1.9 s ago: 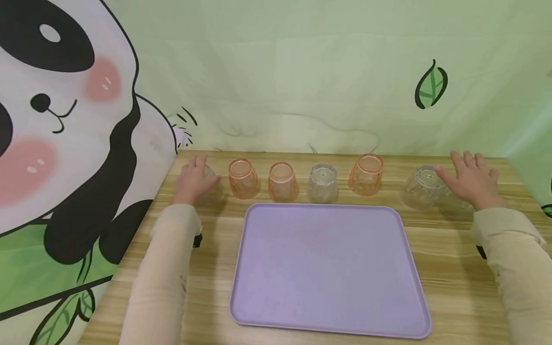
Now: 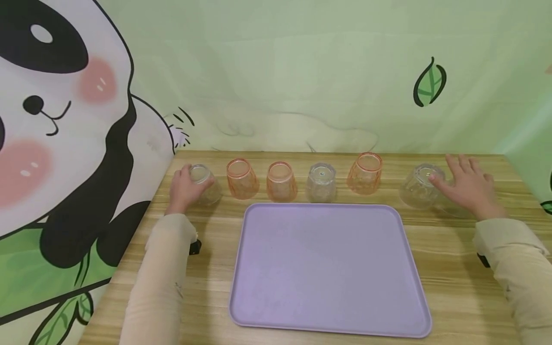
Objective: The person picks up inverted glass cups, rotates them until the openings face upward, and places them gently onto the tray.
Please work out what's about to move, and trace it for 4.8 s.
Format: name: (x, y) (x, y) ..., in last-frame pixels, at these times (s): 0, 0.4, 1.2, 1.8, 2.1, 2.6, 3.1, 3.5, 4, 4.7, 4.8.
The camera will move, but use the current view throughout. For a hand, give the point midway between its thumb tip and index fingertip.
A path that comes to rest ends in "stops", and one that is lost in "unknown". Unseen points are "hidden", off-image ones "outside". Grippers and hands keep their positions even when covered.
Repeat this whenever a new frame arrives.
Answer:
clear glass cup: (205, 185) (206, 185) (203, 188) (201, 193) (203, 195) (210, 197) (215, 198) (224, 201) (235, 203) (251, 206) (254, 206)
left hand: (204, 172) (205, 173) (199, 176) (198, 178) (200, 181) (206, 186) (209, 189) (217, 193) (225, 197) (238, 201) (240, 201)
right hand: (423, 165) (419, 167) (413, 167) (411, 167) (408, 167) (401, 170) (391, 173) (379, 176) (359, 182) (335, 193) (332, 194)

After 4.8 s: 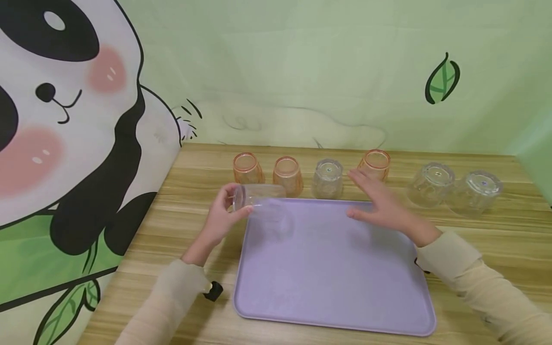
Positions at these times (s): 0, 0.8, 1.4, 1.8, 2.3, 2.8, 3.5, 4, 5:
clear glass cup: (260, 200) (278, 200) (285, 202) (288, 204) (290, 204) (290, 204) (294, 199) (292, 202) (281, 209)
left hand: (246, 196) (257, 197) (263, 196) (266, 197) (268, 198) (268, 199) (258, 199) (253, 196) (248, 195)
right hand: (339, 191) (319, 199) (308, 202) (303, 202) (299, 205) (299, 204) (298, 197) (290, 197) (273, 200)

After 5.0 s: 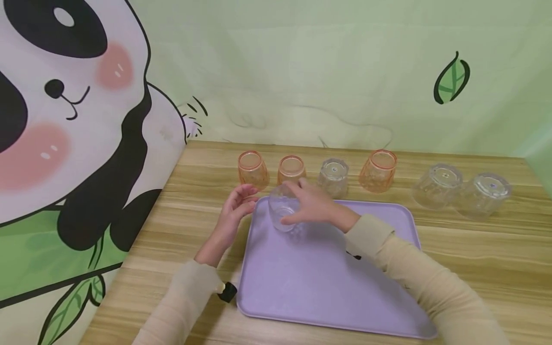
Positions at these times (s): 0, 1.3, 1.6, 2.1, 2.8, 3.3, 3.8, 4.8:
left hand: (252, 194) (250, 191) (248, 188) (248, 178) (248, 167) (250, 164) (247, 159) (252, 162)
right hand: (278, 199) (279, 197) (286, 197) (292, 198) (297, 200) (300, 202) stops

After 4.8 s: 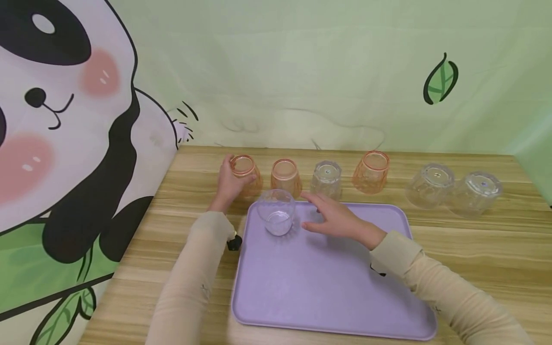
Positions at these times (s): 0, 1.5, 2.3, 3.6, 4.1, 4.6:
pink glass cup: (246, 174) (246, 174) (246, 174) (247, 168) (251, 165) (258, 163)
left hand: (244, 166) (245, 167) (245, 165) (247, 160) (250, 156) (256, 155)
right hand: (297, 207) (298, 209) (298, 210) (301, 203) (303, 197) (303, 195)

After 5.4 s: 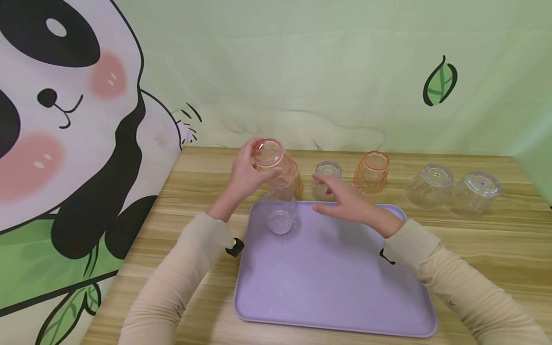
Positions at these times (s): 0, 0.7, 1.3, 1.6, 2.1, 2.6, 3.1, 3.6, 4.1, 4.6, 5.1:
pink glass cup: (273, 164) (282, 168) (288, 171) (290, 172) (296, 173) (300, 176) (302, 178) (304, 180) (309, 181) (317, 182) (321, 191)
left hand: (270, 156) (277, 159) (277, 162) (277, 162) (279, 164) (281, 167) (283, 169) (282, 171) (279, 173) (269, 171) (263, 169)
right hand: (307, 190) (310, 185) (310, 182) (310, 181) (309, 183) (307, 185) (307, 182) (310, 181) (316, 179) (321, 179) (319, 186)

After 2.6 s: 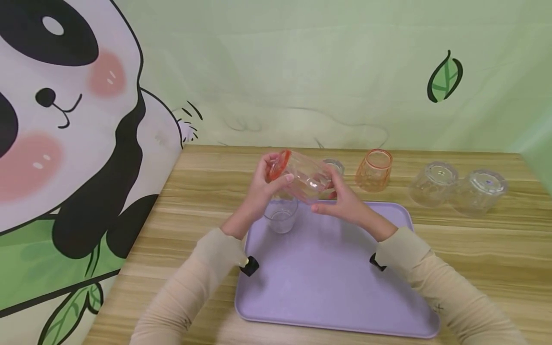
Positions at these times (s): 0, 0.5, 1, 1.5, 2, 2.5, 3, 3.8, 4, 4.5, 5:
pink glass cup: (301, 175) (304, 177) (306, 179) (310, 180) (319, 181) (322, 189) (325, 195) (326, 206) (326, 208) stops
left hand: (282, 166) (285, 168) (283, 170) (280, 172) (270, 170) (264, 168) stops
right hand: (309, 184) (308, 181) (311, 180) (317, 178) (323, 178) (321, 185) (322, 188) (319, 198) (317, 199) (316, 200) (313, 203)

